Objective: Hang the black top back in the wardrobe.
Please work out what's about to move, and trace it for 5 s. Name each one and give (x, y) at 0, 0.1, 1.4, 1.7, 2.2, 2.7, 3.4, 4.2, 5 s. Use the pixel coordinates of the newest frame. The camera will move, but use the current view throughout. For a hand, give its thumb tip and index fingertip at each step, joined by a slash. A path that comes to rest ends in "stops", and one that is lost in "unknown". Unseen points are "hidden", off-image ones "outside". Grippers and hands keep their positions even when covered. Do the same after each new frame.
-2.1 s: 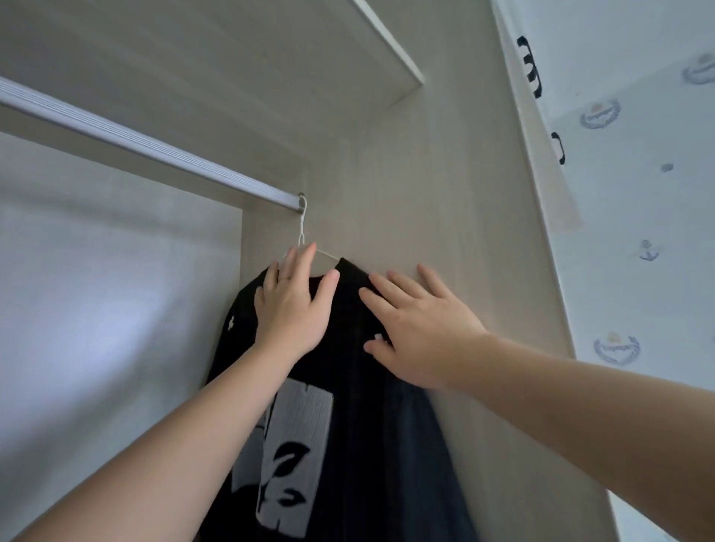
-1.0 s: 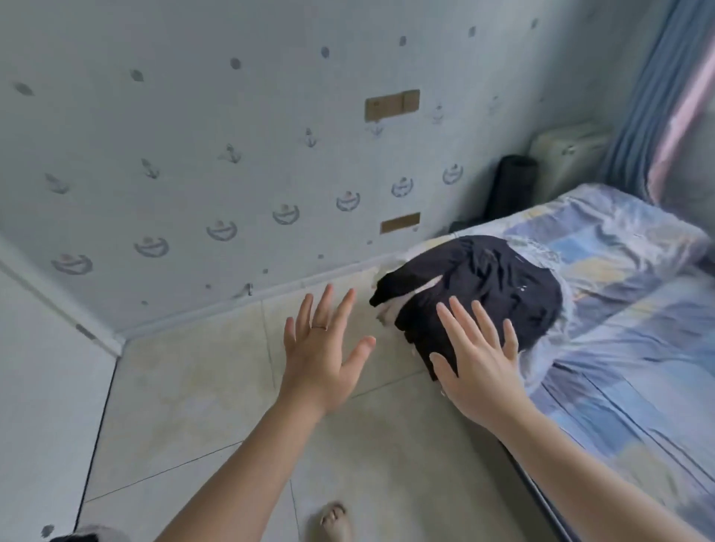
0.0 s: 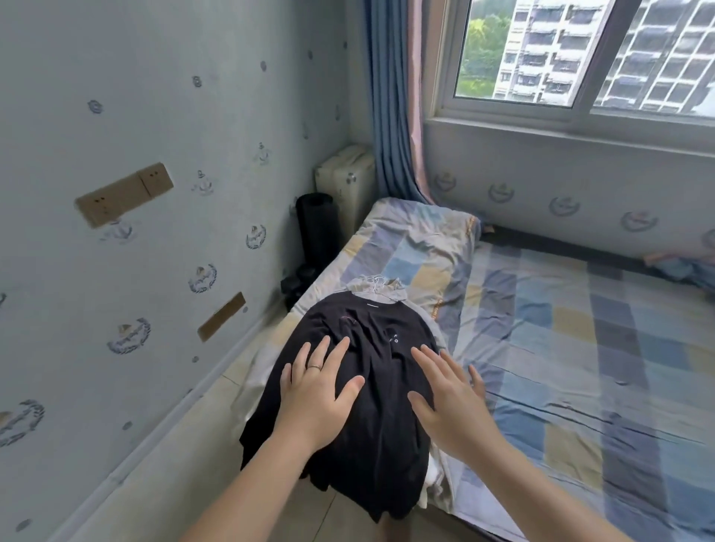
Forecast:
black long-sleeved top on a hanger: (363, 397) (363, 397) (363, 397) (364, 373) (362, 358) (361, 355) (377, 375) (449, 396) outside
left hand: (357, 372)/(345, 332) (360, 342)/(349, 308) (342, 304)/(338, 295) (340, 296)/(337, 288) (344, 273)/(330, 282) (344, 267)/(337, 274) (377, 282)/(376, 286) (475, 275)/(472, 276) unknown
right hand: (409, 384)/(413, 340) (409, 350)/(412, 313) (385, 318)/(390, 307) (389, 312)/(395, 301) (395, 296)/(404, 281) (403, 278)/(402, 281) (426, 295)/(422, 298) (558, 351)/(550, 345) unknown

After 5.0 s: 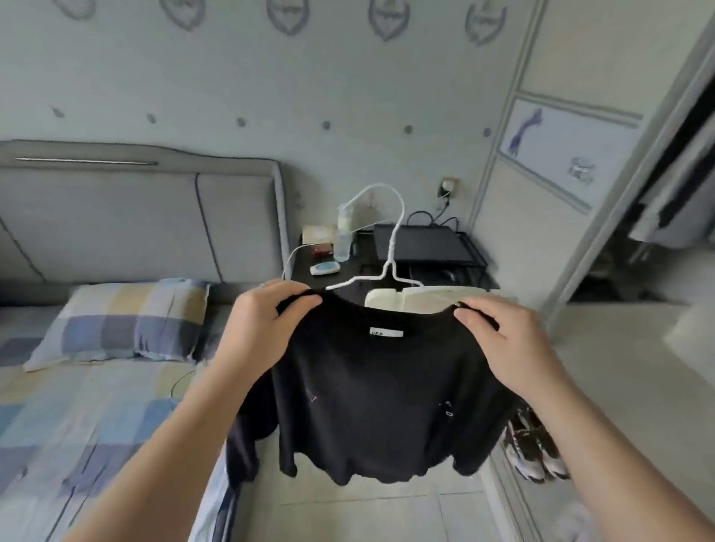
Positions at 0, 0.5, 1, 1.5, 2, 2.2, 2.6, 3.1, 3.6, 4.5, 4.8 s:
black long-sleeved top on a hanger: (378, 391) (499, 305) (613, 275) outside outside outside outside outside outside outside hidden
left hand: (315, 296)/(318, 294) (487, 162)/(491, 165) (626, 118)/(614, 132) outside outside outside outside outside outside unknown
right hand: (460, 310)/(453, 303) (630, 202)/(616, 217) outside outside outside unknown

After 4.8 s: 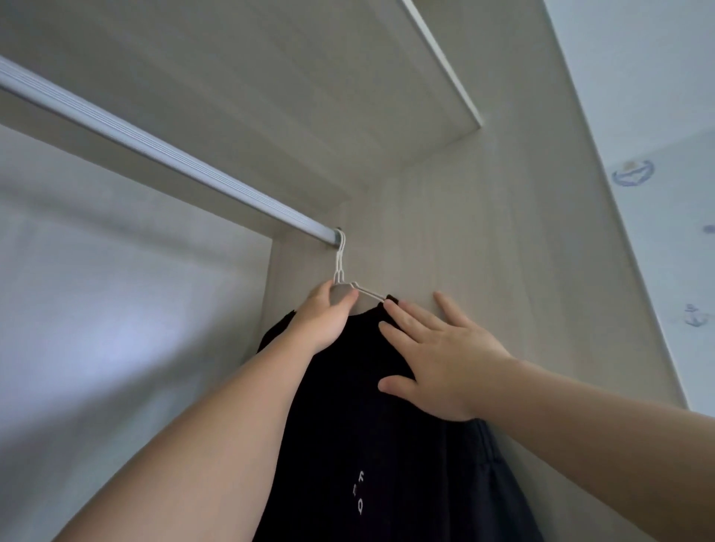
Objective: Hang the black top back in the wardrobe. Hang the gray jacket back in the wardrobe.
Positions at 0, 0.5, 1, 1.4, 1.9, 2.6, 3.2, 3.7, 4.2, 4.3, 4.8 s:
black long-sleeved top on a hanger: (357, 430) (354, 523) stops
left hand: (355, 286)/(334, 277) (369, 309)/(353, 280) outside unknown
right hand: (376, 374)/(380, 314) (431, 373)/(418, 305) outside unknown

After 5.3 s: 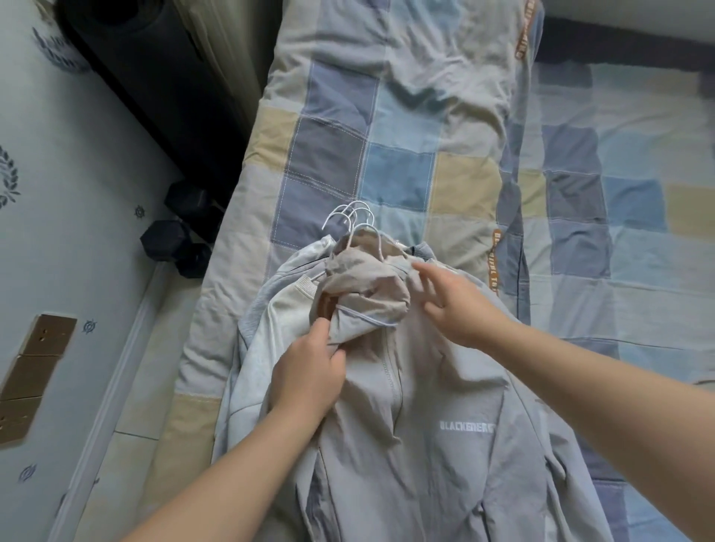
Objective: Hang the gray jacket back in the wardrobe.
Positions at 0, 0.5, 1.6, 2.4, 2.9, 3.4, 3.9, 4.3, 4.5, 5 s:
gray hooded jacket on a hanger: (408, 408) outside hidden hidden hidden hidden hidden hidden hidden hidden
left hand: (332, 343)/(325, 344) (437, 392)/(403, 378) unknown
right hand: (427, 303)/(413, 262) (692, 334)/(631, 336) unknown

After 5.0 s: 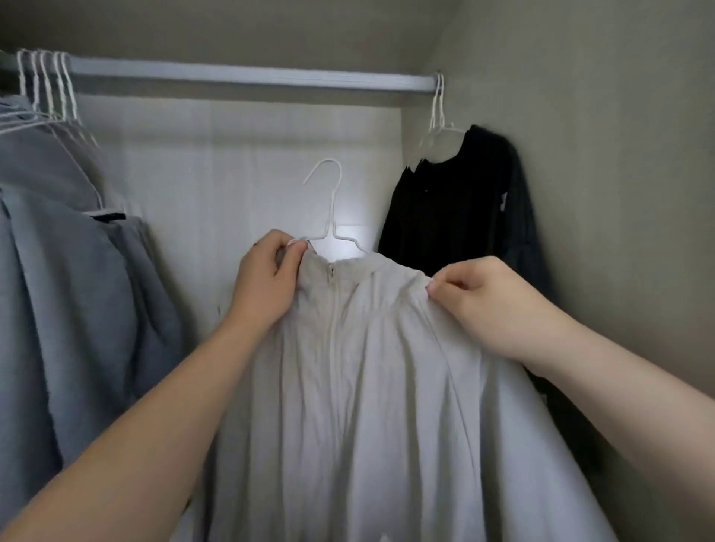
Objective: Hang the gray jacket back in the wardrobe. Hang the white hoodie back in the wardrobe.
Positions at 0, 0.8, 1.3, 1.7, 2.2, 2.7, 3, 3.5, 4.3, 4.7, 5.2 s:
gray hooded jacket on a hanger: (363, 402) (312, 235) (321, 241) (342, 240) (425, 235) (458, 237) (448, 249) (383, 317) hidden hidden hidden
left hand: (298, 242)/(294, 260) (288, 145)/(282, 135) (286, 157)/(275, 152) (309, 129)/(302, 126) (415, 122)/(406, 123) (454, 124)/(445, 133) (449, 133)/(431, 136) (616, 313)/(596, 229) unknown
right hand: (428, 278)/(428, 308) (315, 113)/(311, 127) (314, 135)/(318, 149) (314, 167)/(315, 121) (418, 170)/(418, 121) (460, 196)/(462, 124) (460, 205)/(462, 137) (659, 392)/(642, 294) unknown

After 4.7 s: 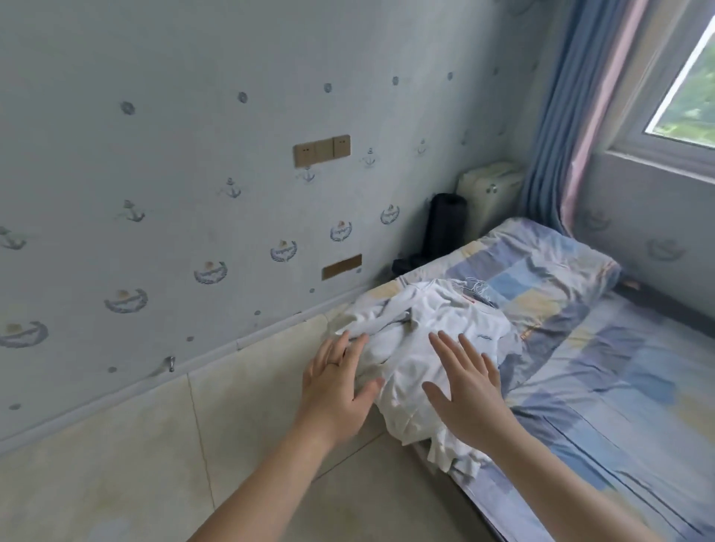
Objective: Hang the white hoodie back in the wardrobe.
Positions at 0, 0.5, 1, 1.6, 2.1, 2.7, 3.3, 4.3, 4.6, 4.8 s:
white sweatshirt on a hanger: (430, 352) (430, 352) (430, 352) (430, 352) (430, 352) (445, 339) (443, 302) outside outside outside
left hand: (380, 372)/(364, 329) (419, 291)/(420, 268) (434, 260)/(434, 249) (431, 275)/(432, 272) (442, 286)/(441, 280) (446, 268)/(437, 270) (465, 230)/(454, 233) outside/(703, 445) outside unknown
right hand: (427, 375)/(435, 327) (454, 313)/(471, 287) (478, 278)/(491, 263) (469, 295)/(481, 291) (474, 308)/(484, 304) (503, 309)/(504, 306) (516, 257)/(516, 269) outside unknown

